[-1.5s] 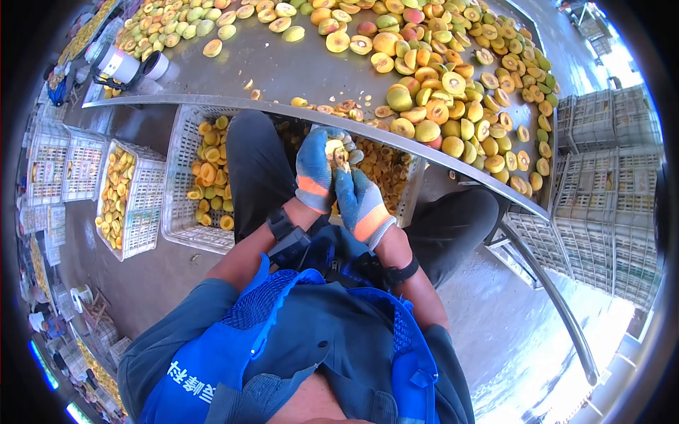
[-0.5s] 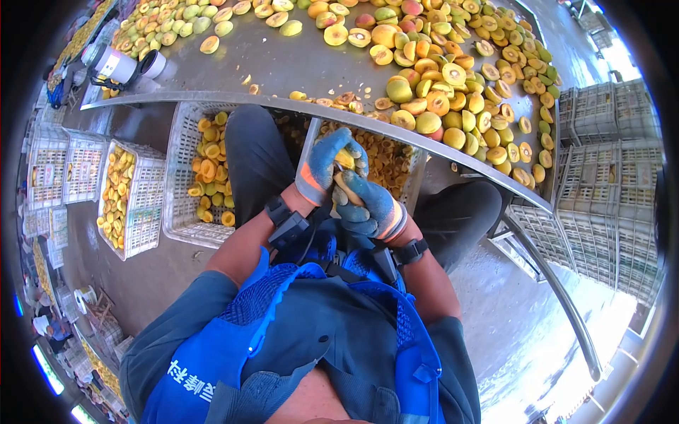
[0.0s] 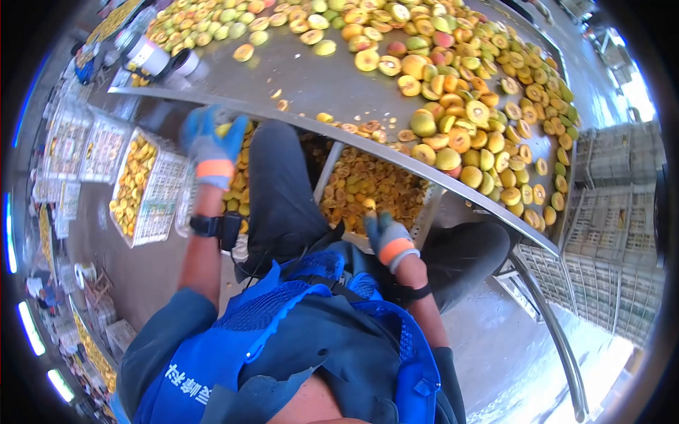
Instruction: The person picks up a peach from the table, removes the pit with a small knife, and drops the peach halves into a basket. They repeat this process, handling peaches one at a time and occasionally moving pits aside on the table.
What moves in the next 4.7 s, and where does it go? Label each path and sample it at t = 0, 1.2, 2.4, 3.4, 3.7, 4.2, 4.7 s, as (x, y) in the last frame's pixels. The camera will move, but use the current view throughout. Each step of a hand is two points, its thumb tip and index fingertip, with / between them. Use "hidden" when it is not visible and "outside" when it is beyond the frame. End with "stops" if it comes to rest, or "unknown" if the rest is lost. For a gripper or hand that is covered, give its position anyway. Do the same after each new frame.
small pitting knife: (370, 213) (416, 202) (371, 180) (361, 194) (362, 200) (361, 203) (363, 227)
yellow-green peach half: (422, 123) (406, 122) (362, 172) (358, 181) (356, 184) (361, 189) (368, 203)
left hand: (241, 116)/(230, 108) (404, 117)/(406, 117) (353, 148)/(377, 158) (334, 146)/(365, 168) (332, 153)/(361, 170) (346, 152)/(367, 177) (371, 171)/(373, 203)
right hand: (367, 219)/(378, 221) (407, 212)/(405, 211) (369, 190)/(375, 181) (361, 203)/(357, 209) (356, 210)/(354, 212) (362, 206)/(351, 226) (369, 215)/(360, 239)

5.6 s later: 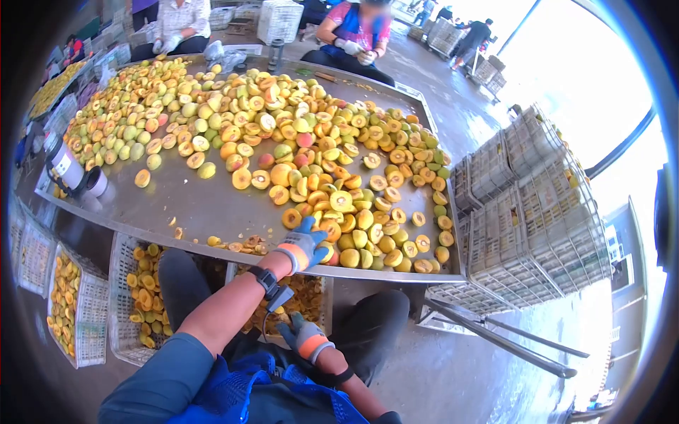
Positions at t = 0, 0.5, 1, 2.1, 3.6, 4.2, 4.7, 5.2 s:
small pitting knife: (284, 317) (293, 314) (290, 307) (264, 292) (254, 299) (248, 305) (259, 326) (270, 319)
orange-yellow peach half: (297, 247) (293, 236) (256, 228) (246, 284) (244, 290) (247, 298) (254, 307) (163, 269)
left hand: (324, 250)/(321, 233) (300, 247)/(298, 228) (262, 230)/(260, 224) (233, 281)/(250, 265) (233, 277)/(247, 278) (236, 276)/(254, 287) (250, 287)/(265, 301) (156, 258)/(159, 253)
right hand: (280, 327)/(290, 318) (287, 321)/(296, 311) (285, 313)/(287, 308) (262, 302)/(271, 303) (252, 305)/(246, 310) (251, 311)/(249, 325) (258, 315)/(259, 335) (267, 323)/(274, 322)

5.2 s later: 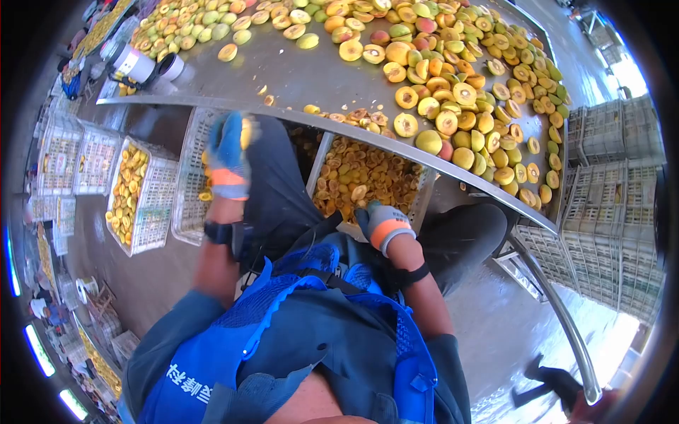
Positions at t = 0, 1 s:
small pitting knife: (362, 205) (394, 151)
yellow peach half: (405, 124) (377, 126)
left hand: (237, 120)/(242, 116) (358, 112)/(380, 107)
right hand: (357, 208)/(365, 209) (392, 166)/(387, 169)

